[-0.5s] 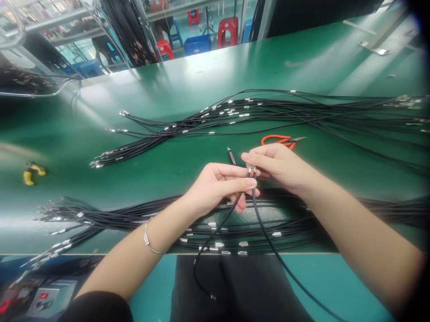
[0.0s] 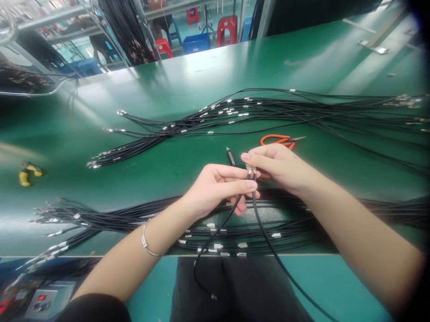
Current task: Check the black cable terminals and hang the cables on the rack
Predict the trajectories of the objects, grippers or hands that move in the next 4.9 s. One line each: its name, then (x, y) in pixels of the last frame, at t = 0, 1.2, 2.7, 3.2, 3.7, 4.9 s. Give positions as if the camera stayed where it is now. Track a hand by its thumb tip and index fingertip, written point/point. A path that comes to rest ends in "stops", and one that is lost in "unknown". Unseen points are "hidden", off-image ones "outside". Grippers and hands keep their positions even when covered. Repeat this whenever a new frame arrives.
black craft knife: (231, 157) (231, 157) (258, 173) (324, 123) (309, 141) (303, 175)
black cable with metal terminals: (264, 233) (264, 234) (216, 219) stops
left hand: (260, 186)/(261, 181) (259, 185)/(263, 181) (245, 175)/(244, 149) (245, 175)/(243, 149) (245, 174)/(241, 151) (246, 173)/(239, 150)
right hand: (240, 156)/(257, 175) (239, 159)/(259, 177) (242, 161)/(235, 144) (299, 115)/(282, 106) (262, 145)/(263, 142) (256, 163)/(247, 156)

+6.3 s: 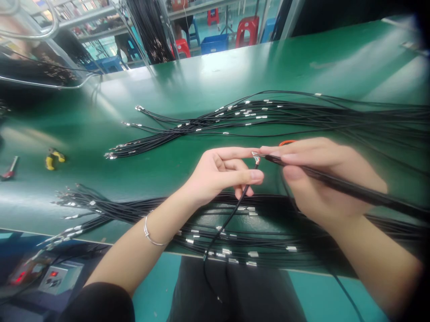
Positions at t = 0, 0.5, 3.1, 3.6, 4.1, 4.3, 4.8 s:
black craft knife: (343, 185) (347, 178) (238, 160) stops
black cable with metal terminals: hidden hidden (265, 137) (349, 86) (234, 213) (220, 206) (203, 258)
left hand: (265, 178)/(264, 156) (267, 180)/(268, 153) (213, 132)/(216, 141) (177, 126)/(187, 131) (214, 135)/(218, 147) (199, 126)/(205, 134) (237, 205)/(223, 225)
right hand: (277, 172)/(274, 160) (292, 168)/(293, 158) (290, 135)/(287, 137) unknown

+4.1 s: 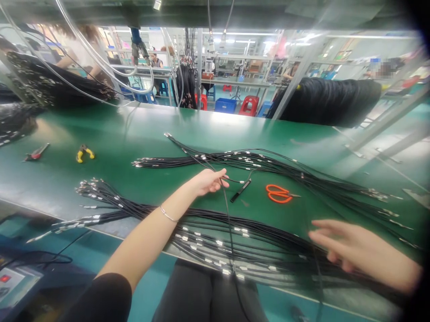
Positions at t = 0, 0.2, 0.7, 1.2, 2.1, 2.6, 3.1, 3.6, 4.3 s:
black cable with metal terminals: (230, 233) (219, 226) (205, 260) (216, 251) (213, 251) (210, 247) (213, 251) (200, 242) (215, 242)
left hand: (226, 169)/(227, 178) (217, 160)/(219, 167) (239, 217)/(226, 234) (252, 207)/(249, 213) (249, 204)/(251, 209) (247, 195)/(245, 205) (241, 229)/(248, 232) (233, 182)/(233, 184) (240, 181)/(236, 183)
right hand: (316, 227)/(315, 223) (286, 202)/(294, 196) (247, 178)/(247, 178) (262, 173)/(255, 177) (250, 184)/(246, 189) (252, 180)/(248, 186) (267, 173)/(264, 175) (241, 196)/(246, 202) (234, 206)/(234, 213)

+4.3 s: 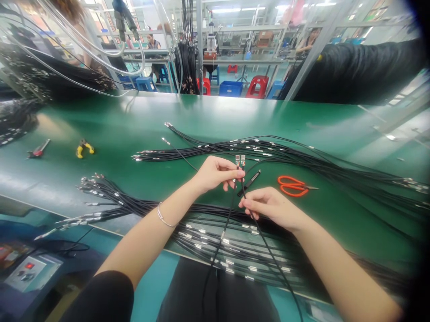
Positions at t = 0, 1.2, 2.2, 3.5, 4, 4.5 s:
black cable with metal terminals: (220, 243) (239, 254) (241, 254) (244, 249) (242, 249) (271, 250)
left hand: (248, 176)/(244, 177) (275, 210)/(266, 214) (275, 209)/(266, 215) (277, 212)/(268, 218) (274, 211)/(269, 212) (268, 199)/(266, 198)
right hand: (241, 203)/(241, 210) (261, 179)/(277, 198) (254, 184)/(263, 200) (256, 185)/(266, 202) (255, 182)/(263, 201) (261, 187)/(251, 180)

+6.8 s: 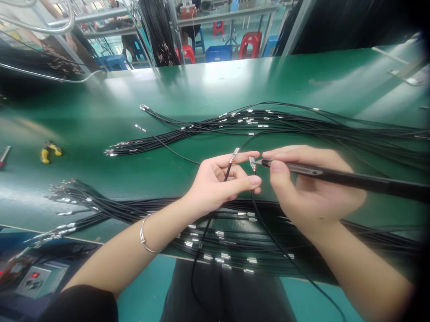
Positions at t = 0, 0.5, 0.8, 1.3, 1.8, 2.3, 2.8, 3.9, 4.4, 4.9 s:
black craft knife: (343, 178) (342, 162) (342, 150) (343, 155) (339, 161) (339, 163) (339, 166) (239, 173) stops
black cable with metal terminals: (269, 234) (269, 234) (270, 234) (271, 233) (270, 232) (269, 231) (267, 231) (274, 223) (185, 215) hidden
left hand: (268, 183)/(262, 156) (267, 183)/(259, 155) (269, 183)/(261, 157) (267, 181)/(268, 156) (263, 179)/(263, 149) (264, 177)/(262, 147) (265, 178)/(266, 150) (221, 133)/(213, 112) (62, 177)/(44, 201) (121, 158)/(126, 170)
right hand: (269, 165)/(270, 159) (271, 158)/(269, 156) (272, 154)/(274, 154) (285, 153)/(287, 150) (280, 156)/(282, 154) (281, 155)/(283, 151) (277, 159)/(282, 153) (234, 192)/(232, 205) unknown

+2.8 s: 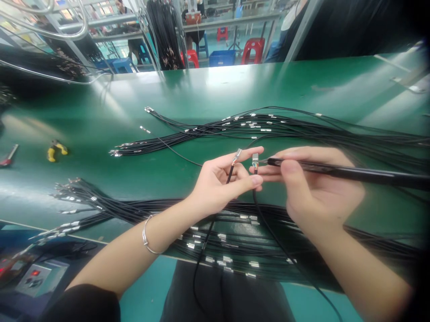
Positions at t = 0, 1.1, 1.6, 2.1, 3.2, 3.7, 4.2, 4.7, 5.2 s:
black craft knife: (343, 172) (242, 177) stops
black cable with metal terminals: (271, 234) (278, 226) (187, 217) hidden hidden hidden hidden hidden hidden
black cable with metal terminals: (191, 161) (191, 161) (191, 161) (191, 161) (265, 133) (386, 78) (231, 226) (212, 259) (226, 261)
left hand: (270, 181)/(271, 155) (227, 137)/(218, 116) (68, 175)/(50, 198) (128, 158)/(131, 171) (246, 165)/(241, 164) (202, 129)/(192, 124) (209, 153)/(204, 151) (251, 196)/(247, 197) (259, 234)/(260, 227)
right hand: (282, 163)/(287, 158) (238, 195)/(235, 208) unknown

